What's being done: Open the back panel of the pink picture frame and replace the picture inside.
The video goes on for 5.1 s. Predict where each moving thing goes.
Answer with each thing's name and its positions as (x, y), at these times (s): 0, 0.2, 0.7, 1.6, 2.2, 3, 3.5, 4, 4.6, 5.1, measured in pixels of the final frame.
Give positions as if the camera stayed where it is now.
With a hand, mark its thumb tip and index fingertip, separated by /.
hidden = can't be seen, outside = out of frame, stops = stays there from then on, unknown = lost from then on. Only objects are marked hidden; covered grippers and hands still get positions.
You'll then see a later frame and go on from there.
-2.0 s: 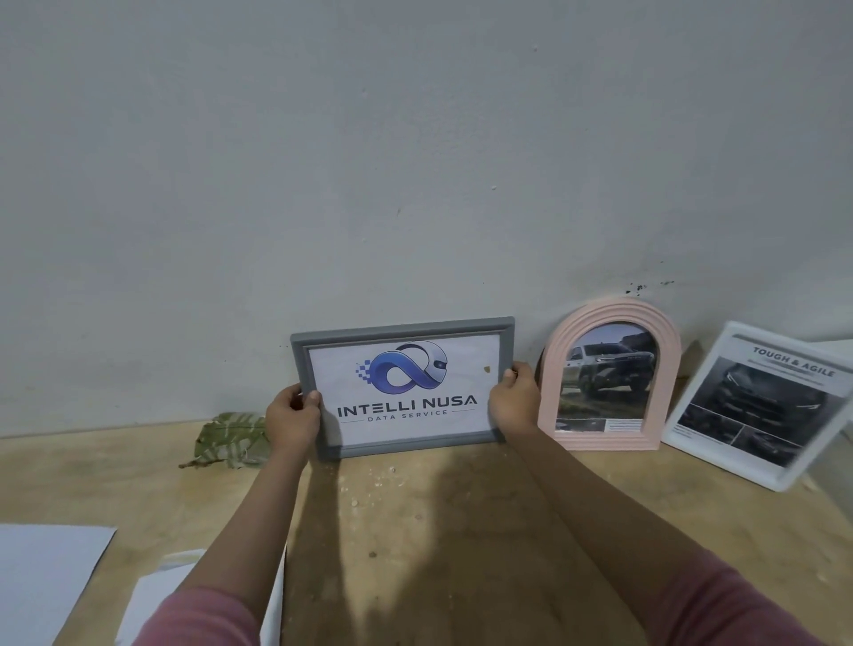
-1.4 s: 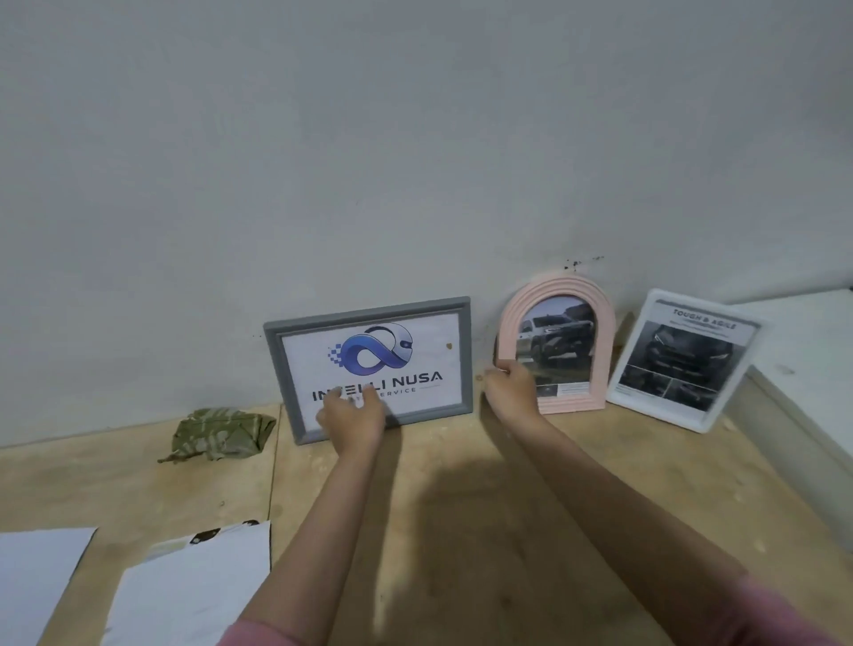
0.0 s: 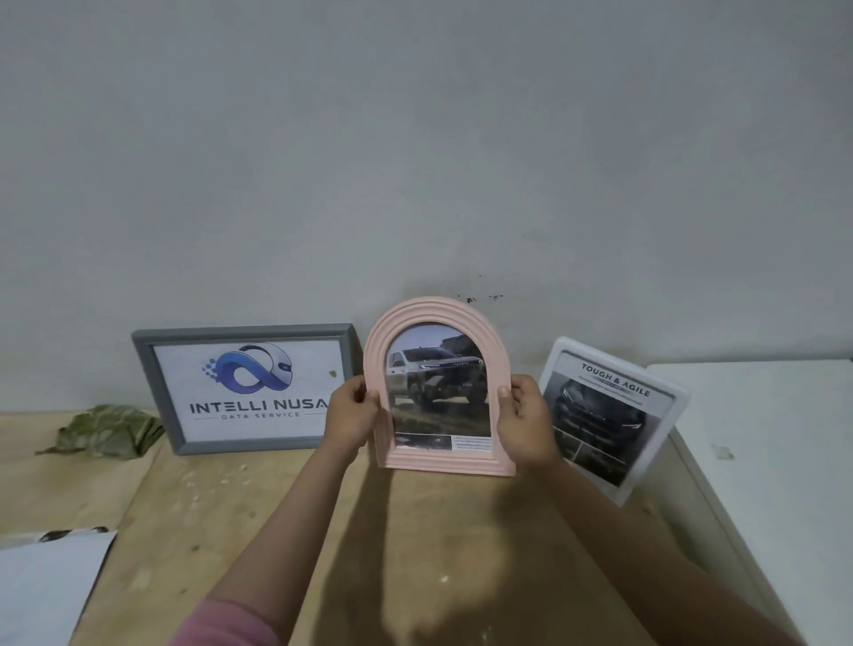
pink arched picture frame: (439, 388) (433, 407) (380, 557) outside (374, 645) outside outside outside outside outside
brown arched back panel: hidden hidden (384, 545) (376, 645) (378, 635) (382, 636) (374, 640) (370, 636) (332, 639) (331, 603)
cutout with white truck and dashboard pictures: (437, 389) (435, 410) hidden hidden hidden hidden hidden hidden hidden outside
left hand: (372, 390)/(380, 386) (350, 380)/(363, 409) (292, 543)/(289, 542) outside (258, 629)/(286, 618) (271, 616)/(274, 607) (264, 617)/outside (264, 621)/outside (227, 616)/(229, 635) (220, 581)/(211, 615)
right hand: (501, 386)/(498, 384) (495, 417)/(494, 412) outside/(392, 618) outside outside outside (481, 645)/outside outside/(461, 639) outside (441, 613)/(435, 592)

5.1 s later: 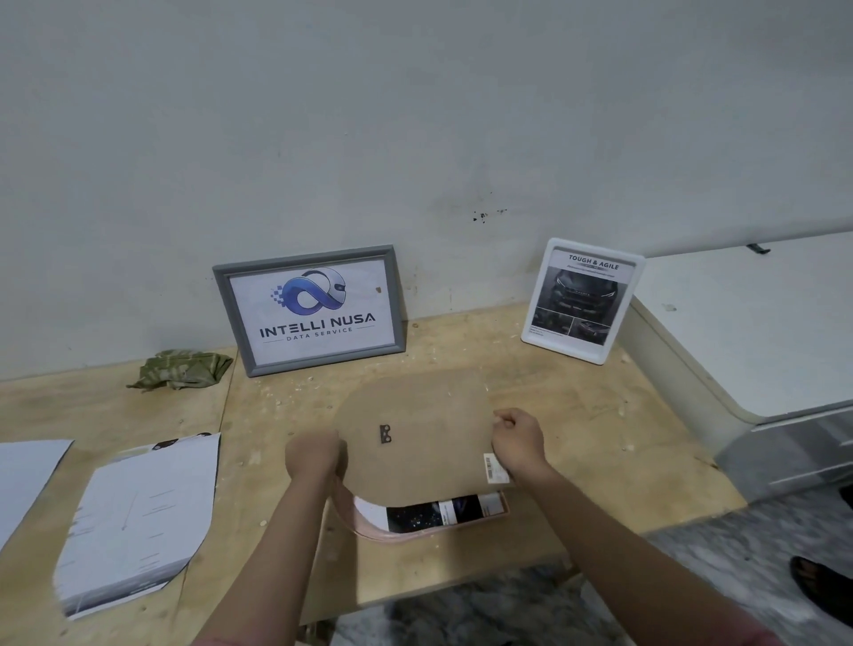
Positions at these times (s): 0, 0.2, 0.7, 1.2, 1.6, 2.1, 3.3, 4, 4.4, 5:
brown arched back panel: (417, 437) (466, 419) (577, 425) (581, 431) (592, 429) stops
cutout with white truck and dashboard pictures: (429, 513) (429, 513) (429, 513) (429, 513) (429, 513) (427, 470) (422, 471) (414, 457) (380, 442) (85, 566)
left hand: (332, 432)/(337, 447) (387, 410)/(390, 421) (518, 440)/(525, 438) (534, 451)/(538, 446) (491, 432)/(480, 430) (408, 477)/(363, 435) (396, 484)/(353, 451) (354, 447)/(351, 443) (316, 458)/(317, 467) outside
right hand: (499, 423)/(491, 416) (553, 412)/(542, 400) (650, 428)/(648, 415) (648, 441)/(636, 445) (555, 433)/(540, 410) (444, 457)/(450, 406) (440, 472)/(448, 423) (449, 426)/(468, 410) (425, 401)/(425, 403) (132, 487)/(127, 469)

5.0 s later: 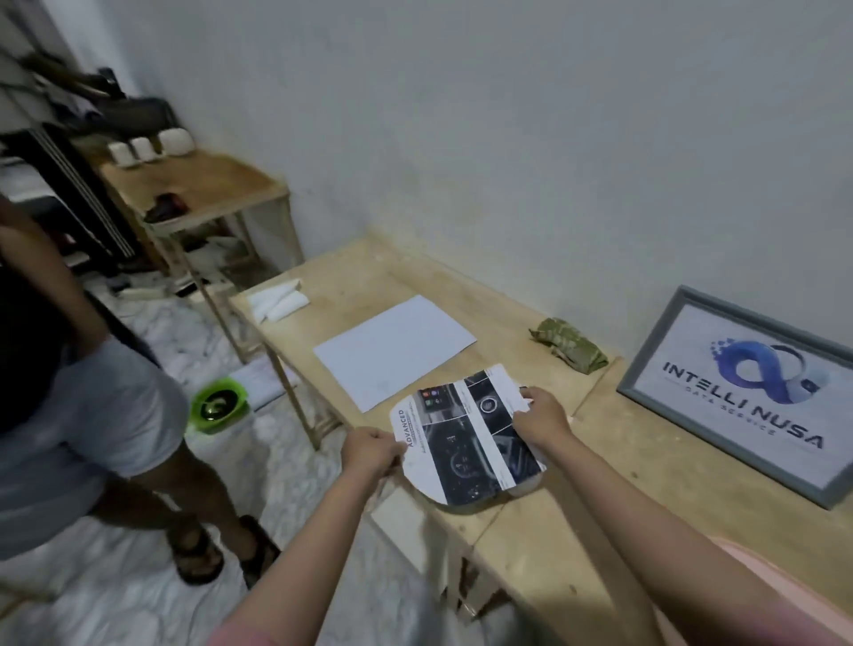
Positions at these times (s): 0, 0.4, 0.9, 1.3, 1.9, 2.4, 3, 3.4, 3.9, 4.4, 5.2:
cutout with white truck and dashboard pictures: (467, 438) (406, 364) (404, 346) stops
dark truck picture with white back: (486, 432) (486, 432) (486, 432) (486, 432) (489, 431) (493, 429) (508, 417) (642, 514) outside outside outside
left hand: (402, 452)/(390, 451) (351, 387)/(342, 381) (356, 360)/(355, 353) (376, 356)/(369, 358) (462, 458)/(427, 430) (459, 466)/(445, 446) (449, 421)/(444, 429) (558, 488)/(558, 495) (667, 578)/(677, 582) (671, 581)/(688, 597) (715, 593)/(704, 575)
right hand: (519, 413)/(517, 396) (445, 340)/(446, 323) (431, 322)/(432, 312) (450, 328)/(452, 323) (508, 420)/(537, 405) (509, 419)/(543, 402) (553, 382)/(550, 389) (739, 533)/(719, 527) outside outside outside

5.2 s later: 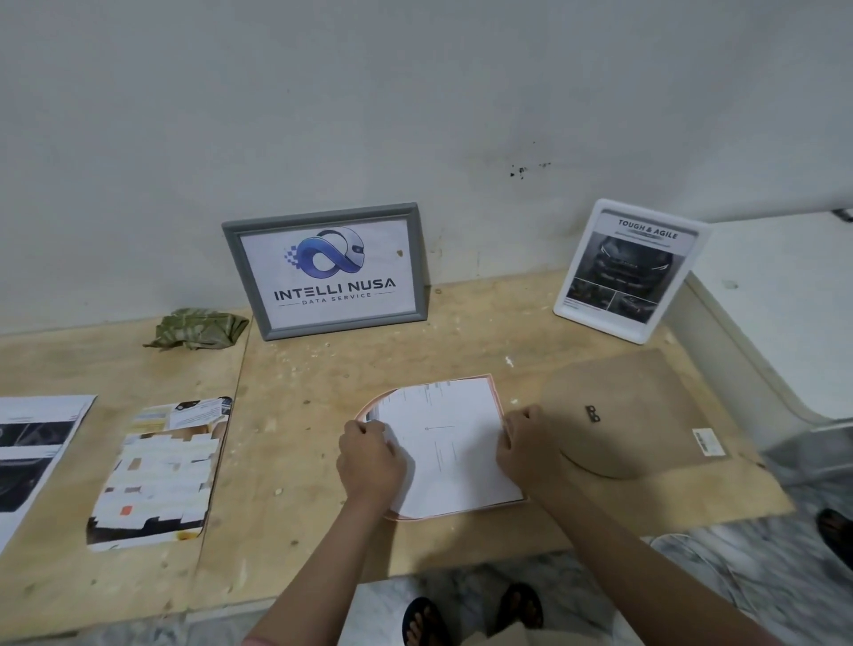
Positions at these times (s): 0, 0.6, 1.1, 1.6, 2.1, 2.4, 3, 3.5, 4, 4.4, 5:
brown arched back panel: (629, 414) (616, 416) (605, 416) (581, 404) (463, 437) (432, 443) (430, 447) (435, 448) (434, 450) (437, 449) (441, 441)
left hand: (385, 443)/(379, 434) (560, 415)/(546, 413) (574, 414)/(552, 418) (529, 415)/(518, 396) (399, 454)/(406, 441) (374, 460)/(359, 442) (375, 467)/(362, 453) (424, 444)/(391, 402) (436, 459)/(397, 400) (374, 429)/(351, 437) (366, 406)/(362, 427)
right hand: (510, 444)/(512, 444) (654, 413)/(663, 406) (684, 402)/(685, 401) (664, 386)/(655, 377) (536, 430)/(526, 432) (500, 449)/(498, 443) (501, 450)/(502, 430) (469, 446)/(479, 420) (465, 438)/(469, 407) (465, 434)/(493, 390) (486, 373)/(492, 387)

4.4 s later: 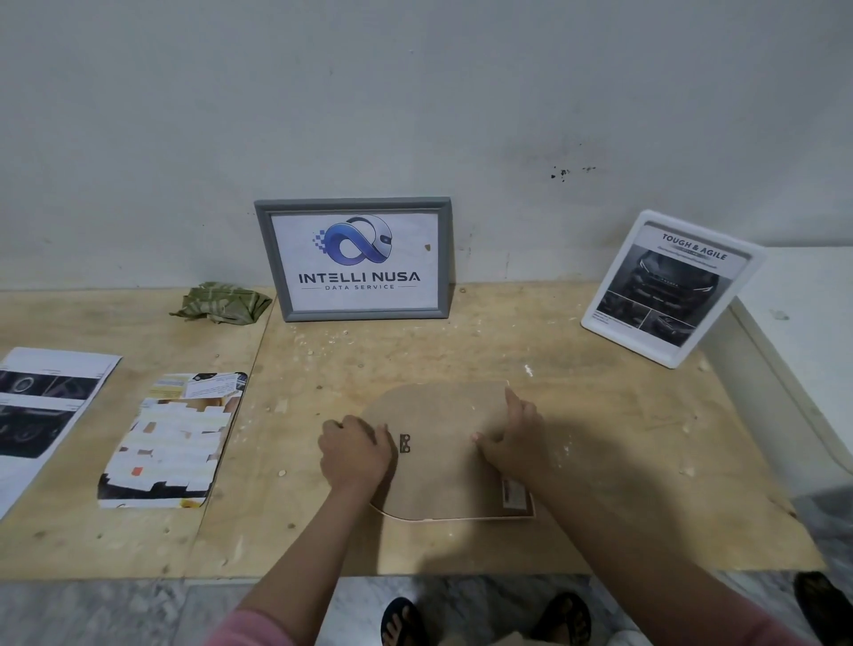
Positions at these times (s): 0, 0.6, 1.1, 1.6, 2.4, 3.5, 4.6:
pink arched picture frame: (444, 453) (449, 444) (442, 443) (442, 438) (443, 410) (457, 383) (453, 353)
brown arched back panel: (444, 450) (449, 444) (442, 443) (443, 438) (443, 408) (457, 375) hidden
left hand: (382, 423)/(358, 428) (376, 399)/(370, 419) (369, 406)/(365, 418) (382, 421)/(364, 412) (374, 421)/(360, 415) (406, 373)/(391, 375) (383, 352)/(391, 368)
right hand: (474, 439)/(507, 398) (502, 380)/(507, 394) (491, 419)/(491, 385) (499, 426)/(503, 408) (500, 455)/(496, 400) (455, 410)/(449, 379) (526, 328)/(505, 340)

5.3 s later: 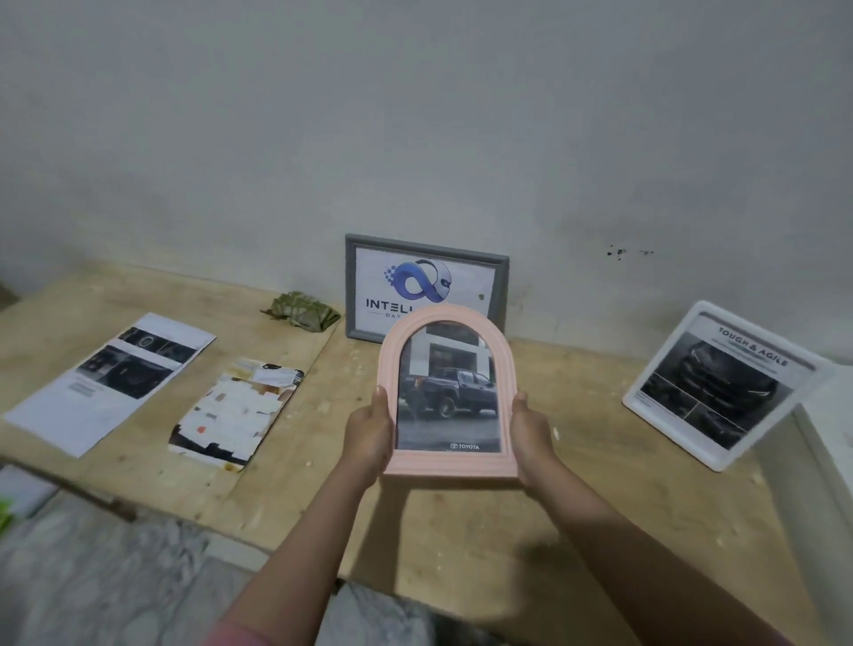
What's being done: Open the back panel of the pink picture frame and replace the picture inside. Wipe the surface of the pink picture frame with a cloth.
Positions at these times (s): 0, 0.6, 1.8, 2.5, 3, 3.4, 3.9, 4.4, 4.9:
pink arched picture frame: (448, 394) (244, 418) (203, 357) (213, 326) (245, 336) (235, 337) (266, 357) (233, 337) (246, 328)
dark truck picture with white back: (448, 389) (243, 413) (200, 354) (208, 309) (243, 346) (234, 331) (262, 366) (232, 329) (243, 324)
green patterned cloth: (303, 312) (303, 312) (278, 280) (179, 347) (252, 300) (270, 371) (268, 287) (198, 395) (204, 401)
left hand: (376, 386)/(394, 427) (157, 438)/(189, 447) (133, 370)/(161, 380) (146, 337)/(173, 342) (182, 331)/(202, 346) (188, 339)/(195, 365) (203, 349)/(211, 374) (155, 345)/(183, 353) (176, 348)/(208, 354)
right hand: (522, 390)/(501, 417) (319, 385)/(318, 409) (294, 299)/(289, 282) (223, 358)/(171, 339) (292, 329)/(241, 291) (297, 398)/(279, 352) (295, 333)/(274, 283) (237, 409)/(198, 398) (224, 443)/(187, 399)

